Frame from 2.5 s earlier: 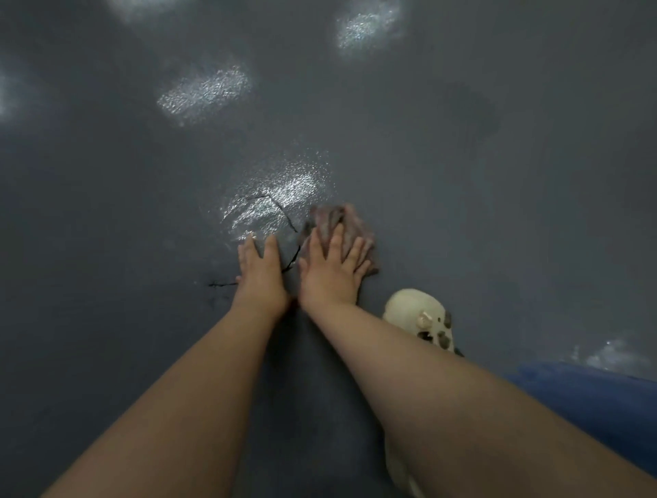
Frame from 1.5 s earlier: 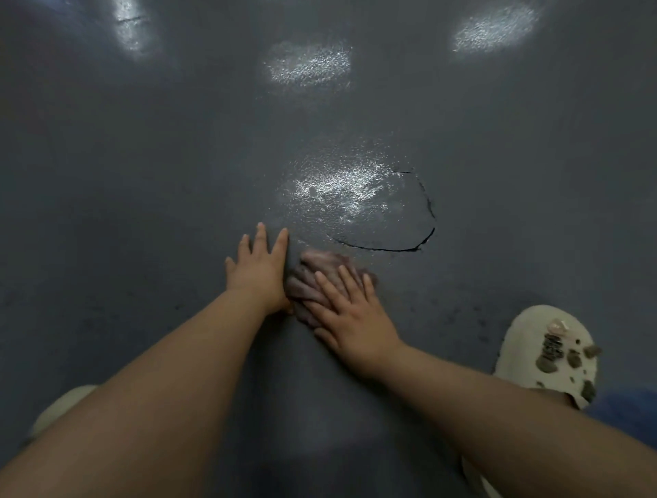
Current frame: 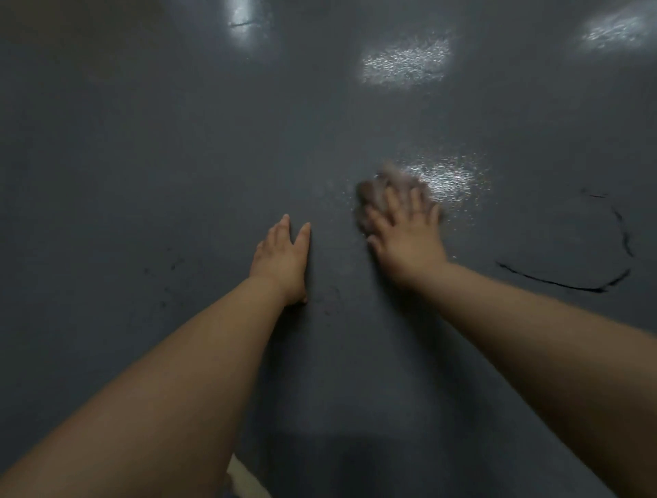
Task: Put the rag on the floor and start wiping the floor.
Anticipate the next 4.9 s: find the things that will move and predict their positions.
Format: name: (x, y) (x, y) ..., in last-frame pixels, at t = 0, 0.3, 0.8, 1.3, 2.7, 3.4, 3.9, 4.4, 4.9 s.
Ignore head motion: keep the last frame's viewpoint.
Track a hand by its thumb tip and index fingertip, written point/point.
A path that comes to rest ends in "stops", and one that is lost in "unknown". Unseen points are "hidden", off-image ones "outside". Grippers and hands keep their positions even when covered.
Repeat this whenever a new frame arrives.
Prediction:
pinkish-brown rag: (395, 205) (334, 283) (324, 197) (374, 223) (225, 272) (207, 297) (136, 284) (191, 249) (143, 269)
left hand: (307, 298)/(303, 217) (277, 294)/(279, 220) (278, 304)/(280, 222) (277, 305)/(264, 220) (194, 317)/(167, 270) (216, 282)/(221, 262) (162, 279)/(130, 261) (215, 251)/(208, 220) (170, 261)/(159, 237)
right hand: (369, 231)/(369, 197) (349, 316)/(343, 300) (308, 222)/(301, 196) (352, 240)/(369, 229) (208, 308)/(205, 274) (273, 282)/(275, 260) (262, 294)/(277, 260) (220, 302)/(242, 272) (170, 288)/(177, 252)

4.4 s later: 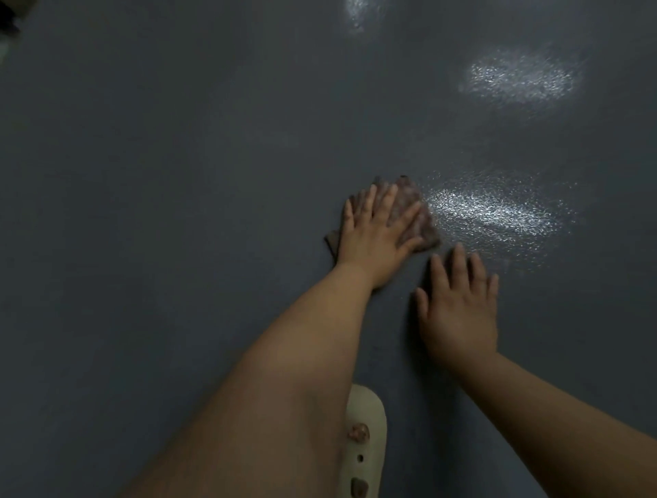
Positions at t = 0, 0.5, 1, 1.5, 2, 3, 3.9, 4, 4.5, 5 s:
pinkish-brown rag: (384, 223) (322, 226) (202, 270) (154, 274) (212, 258) (299, 269) (377, 258) (456, 270) (340, 293) (167, 365)
left hand: (417, 235)/(414, 196) (361, 229)/(349, 197) (227, 248)/(196, 240) (175, 246)/(143, 247) (239, 250)/(214, 227) (331, 250)/(295, 238) (421, 250)/(382, 224) (501, 280)/(474, 235) (373, 300)/(348, 262) (192, 349)/(160, 340)
right hand: (416, 294)/(435, 267) (361, 259)/(373, 222) (344, 261)/(366, 224) (321, 272)/(334, 231) (325, 272)/(334, 231) (454, 318)/(459, 279) (527, 356)/(544, 312) (527, 357)/(542, 312) (439, 372)/(440, 323) (361, 385)/(362, 334)

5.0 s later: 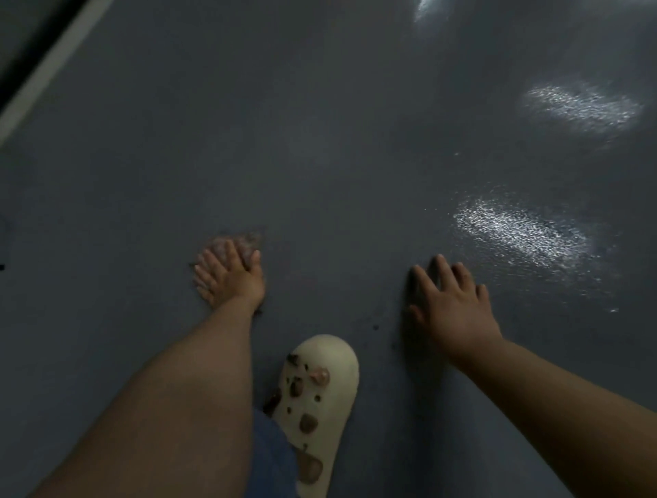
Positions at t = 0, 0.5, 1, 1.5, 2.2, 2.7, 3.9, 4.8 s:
pinkish-brown rag: (228, 265) (309, 243) (395, 312) (394, 252) (442, 227) (551, 347) outside outside
left hand: (252, 255)/(224, 244) (344, 236)/(315, 214) (439, 346)/(421, 300) (439, 258)/(410, 227) (487, 231)/(463, 195) (518, 341)/(523, 306) (546, 436)/(512, 333) (608, 435)/(620, 363)
right hand: (409, 300)/(415, 259) (417, 302)/(418, 262) (432, 307)/(428, 264) (547, 333)/(540, 275) (600, 337)/(592, 287) (561, 352)/(556, 324) (653, 435)/(634, 387) outside

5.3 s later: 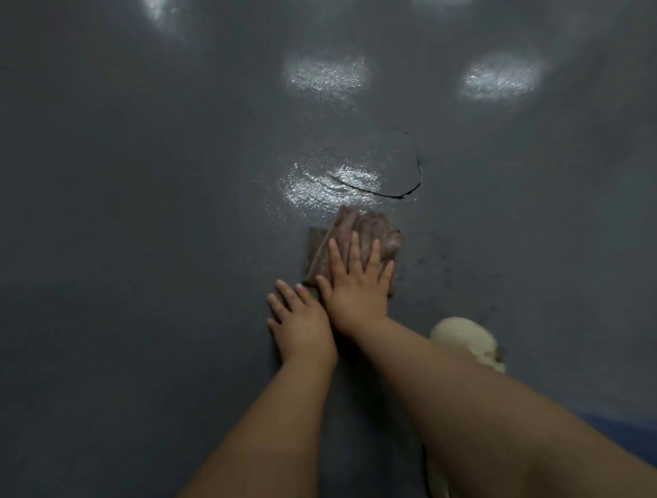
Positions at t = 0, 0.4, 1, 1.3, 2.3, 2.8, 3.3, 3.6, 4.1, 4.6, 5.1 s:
pinkish-brown rag: (353, 249) (454, 216) (417, 257) (482, 261) (521, 266) (497, 280) (516, 339) (546, 285) (486, 367) (528, 346) (353, 353)
left hand: (310, 317)/(292, 279) (330, 350)/(292, 279) (333, 354)/(292, 278) (334, 355)/(293, 278) (330, 349)/(303, 276) (402, 385)/(398, 312) (399, 405)/(393, 323) (398, 403)/(392, 322) (401, 405)/(393, 323) (398, 409)/(392, 326) (288, 425)/(268, 329)
right hand: (319, 272)/(334, 233) (421, 224)/(445, 199) (393, 279)/(404, 242) (446, 265)/(473, 243) (489, 274)/(512, 251) (460, 286)/(483, 259) (472, 325)/(511, 316) (506, 285)/(529, 258) (437, 370)/(455, 359) (485, 345)/(519, 326) (331, 401)/(334, 367)

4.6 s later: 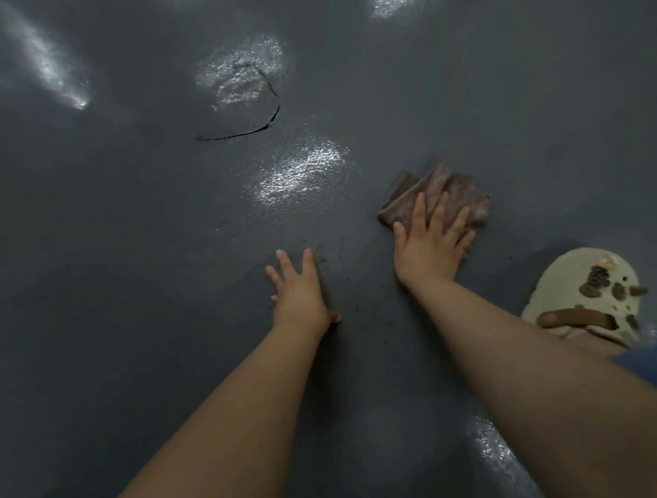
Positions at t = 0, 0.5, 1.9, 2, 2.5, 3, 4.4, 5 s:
pinkish-brown rag: (435, 203) (284, 286) (192, 306) (209, 287) (163, 334) (169, 305) (59, 401) (122, 335)
left hand: (338, 313)/(305, 245) (244, 368)/(191, 296) (162, 416)/(110, 355) (162, 426)/(110, 361) (164, 424)/(118, 357) (161, 417)/(120, 358) (40, 439)/(25, 380) (153, 341)/(144, 299)
right hand: (397, 222)/(423, 190) (275, 332)/(279, 306) (196, 348)/(199, 326) (205, 325)/(209, 299) (150, 386)/(155, 358) (145, 343)/(148, 300) (80, 420)/(105, 393) (132, 320)/(143, 289)

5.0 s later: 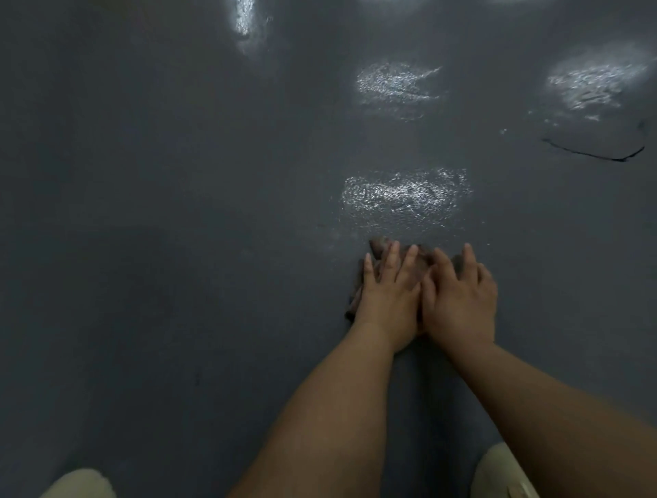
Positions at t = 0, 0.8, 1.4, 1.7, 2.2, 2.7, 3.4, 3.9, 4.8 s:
pinkish-brown rag: (392, 281) (308, 272) (243, 308) (128, 316) (93, 307) (126, 329) (149, 349) (82, 394) (281, 365)
left hand: (430, 304)/(433, 260) (344, 285)/(341, 237) (275, 322)/(280, 283) (166, 302)/(132, 278) (128, 297)/(97, 273) (167, 329)/(148, 291) (184, 345)/(166, 315) (108, 353)/(69, 363) (324, 372)/(303, 336)
right hand: (427, 276)/(437, 251) (380, 282)/(398, 250) (275, 282)/(286, 246) (237, 298)/(245, 260) (223, 308)/(231, 268) (197, 325)/(201, 285) (194, 325)/(197, 285) (213, 323)/(209, 291) (320, 328)/(320, 290)

